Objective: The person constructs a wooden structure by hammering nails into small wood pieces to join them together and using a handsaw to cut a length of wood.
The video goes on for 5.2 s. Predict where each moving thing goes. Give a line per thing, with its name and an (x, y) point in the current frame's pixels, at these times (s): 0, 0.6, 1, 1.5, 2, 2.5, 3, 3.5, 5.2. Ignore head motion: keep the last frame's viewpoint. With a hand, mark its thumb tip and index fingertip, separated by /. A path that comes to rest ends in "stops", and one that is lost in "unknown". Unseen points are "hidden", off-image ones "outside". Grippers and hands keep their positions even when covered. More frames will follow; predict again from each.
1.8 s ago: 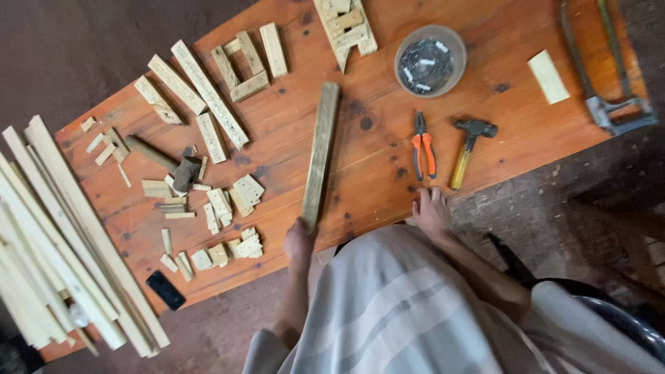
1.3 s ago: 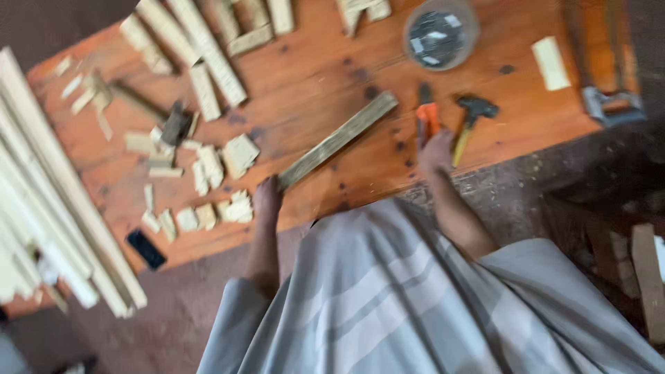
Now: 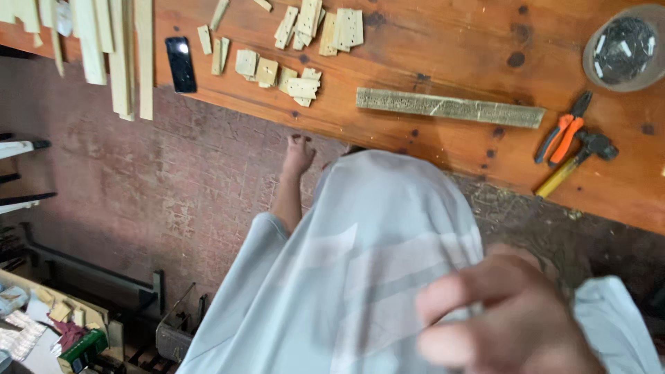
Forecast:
small square wood piece: (246, 62) (246, 62) (246, 58) (386, 116) (496, 145) (512, 115) (522, 113) (521, 113) (529, 115)
left hand: (314, 148)/(310, 138) (253, 71)/(232, 60) (255, 68)/(235, 64) (375, 129)/(382, 102) (488, 148)/(522, 133) (496, 142)/(518, 107) (502, 149)/(523, 108) (515, 132)/(525, 100) (530, 129)/(541, 91)
right hand: (453, 310)/(431, 306) (292, 220)/(302, 197) (413, 131)/(437, 121) (455, 163)/(475, 155) (506, 145)/(516, 140) (528, 124)/(533, 126) (540, 118)/(541, 122) (538, 117)/(543, 121) (650, 37)/(657, 30)

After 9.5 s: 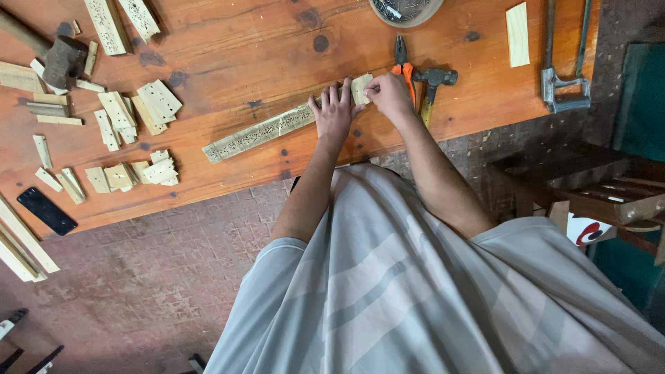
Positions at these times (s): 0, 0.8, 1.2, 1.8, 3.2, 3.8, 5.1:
yellow-handled hammer: (430, 95) (430, 95) (432, 90) (414, 98) (373, 100) (439, 84) (463, 90)
left hand: (363, 106)/(347, 77) (363, 108)/(347, 78) (362, 106)/(346, 77) (365, 111)/(346, 73) (306, 109)/(286, 92) (345, 103)/(341, 85) (312, 141)/(311, 118)
right hand: (366, 92)/(366, 91) (397, 83)/(400, 89) (420, 110)/(435, 104) (404, 119)/(413, 130) (381, 119)/(386, 121) (421, 98)/(431, 111) (454, 110)/(471, 105)

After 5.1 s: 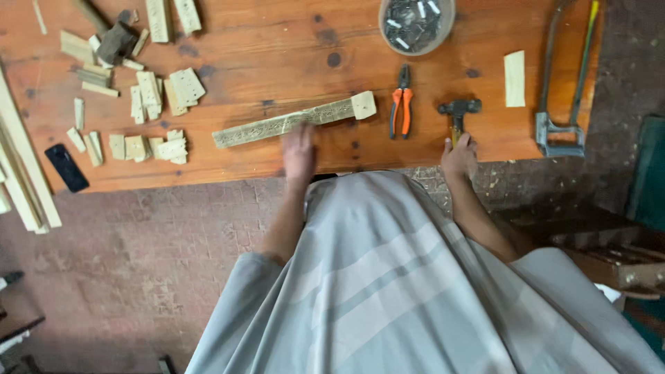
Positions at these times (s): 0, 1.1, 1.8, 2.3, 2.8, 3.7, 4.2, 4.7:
long wooden bar pitted with holes: (293, 122) (304, 109) (307, 120) stops
yellow-handled hammer: (458, 122) (462, 136) stops
hacksaw: (566, 81) (566, 81) (566, 81) (655, 91) outside outside outside outside
thin flat pale wood slat: (514, 79) (514, 79) (514, 79) (514, 79) (546, 85) (592, 103) (597, 96) (602, 95)
left hand: (311, 143)/(313, 121) (301, 129)/(293, 112) (439, 207)/(440, 194) (510, 147)/(507, 130) (534, 106)/(537, 81) (600, 79)/(585, 75) (609, 71)/(590, 81) (608, 67)/(594, 81)
right hand: (448, 139)/(465, 137) (413, 204)/(416, 204) (534, 188)/(551, 179) (543, 151)/(560, 149) outside outside outside outside

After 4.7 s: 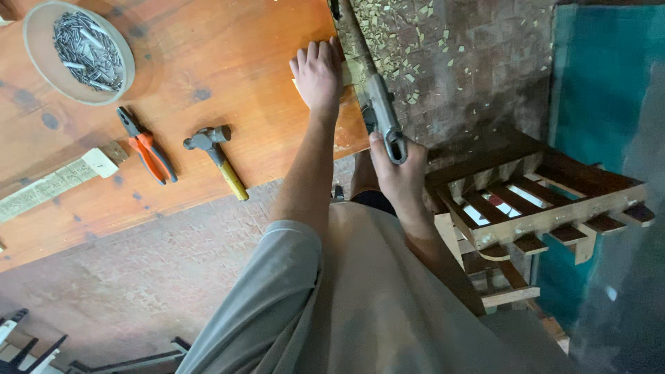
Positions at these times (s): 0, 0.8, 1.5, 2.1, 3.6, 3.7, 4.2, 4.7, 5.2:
hacksaw: (372, 75) (356, 40) (361, 67) (359, 20) (370, 64) (371, 60) (361, 43) (360, 32) (356, 23)
thin flat pale wood slat: (343, 76) (300, 93) (345, 73) (348, 79) (344, 78) (343, 72) (344, 77) (343, 72) (344, 66)
right hand: (373, 136)/(381, 162) (353, 77)/(366, 86) (364, 126)/(376, 151) (351, 46)/(358, 63) (367, 115)/(374, 131) (369, 115)/(379, 127) (356, 82)/(366, 95) (358, 86)/(367, 104) (356, 79)/(367, 101)

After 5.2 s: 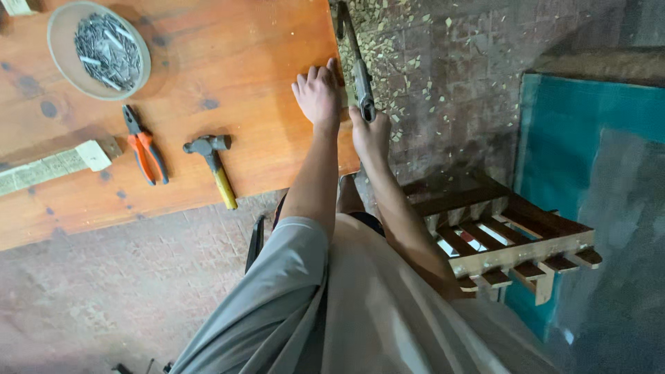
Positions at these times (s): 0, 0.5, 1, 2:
hacksaw: (359, 62) (361, 65) (353, 54) (378, 96)
right hand: (353, 109)/(360, 130) (356, 108)/(360, 125) (350, 92)/(356, 104) (372, 149)/(375, 158)

